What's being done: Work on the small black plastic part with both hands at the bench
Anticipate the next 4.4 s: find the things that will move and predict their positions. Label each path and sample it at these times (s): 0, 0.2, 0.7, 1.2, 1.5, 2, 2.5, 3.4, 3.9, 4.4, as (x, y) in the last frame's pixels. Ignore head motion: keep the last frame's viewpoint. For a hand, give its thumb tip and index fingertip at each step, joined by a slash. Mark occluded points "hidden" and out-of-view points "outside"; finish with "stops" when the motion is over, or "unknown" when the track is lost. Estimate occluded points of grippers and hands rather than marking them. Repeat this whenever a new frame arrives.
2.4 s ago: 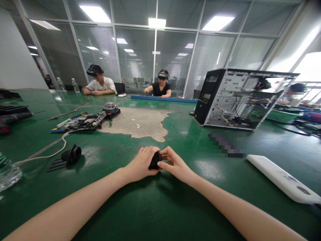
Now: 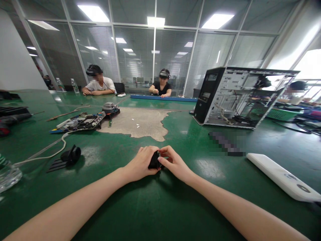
right hand: (160, 158)/(160, 154) (159, 162)/(158, 156) (160, 163)/(160, 153) (157, 165)/(160, 156) (160, 160)/(159, 156) (160, 159)/(160, 156) (160, 161)/(160, 157) (160, 156)/(160, 155) (160, 157)/(160, 155) (161, 159)/(160, 156)

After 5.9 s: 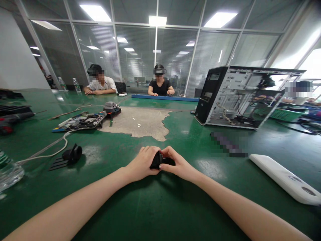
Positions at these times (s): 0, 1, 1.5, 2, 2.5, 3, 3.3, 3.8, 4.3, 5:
right hand: (161, 166)/(161, 156) (160, 159)/(162, 155) (161, 159)/(162, 155) (161, 160)/(163, 155) (161, 163)/(163, 157) (161, 167)/(162, 156) (161, 159)/(161, 155) (161, 159)/(162, 155) (161, 163)/(162, 156) (160, 160)/(160, 155)

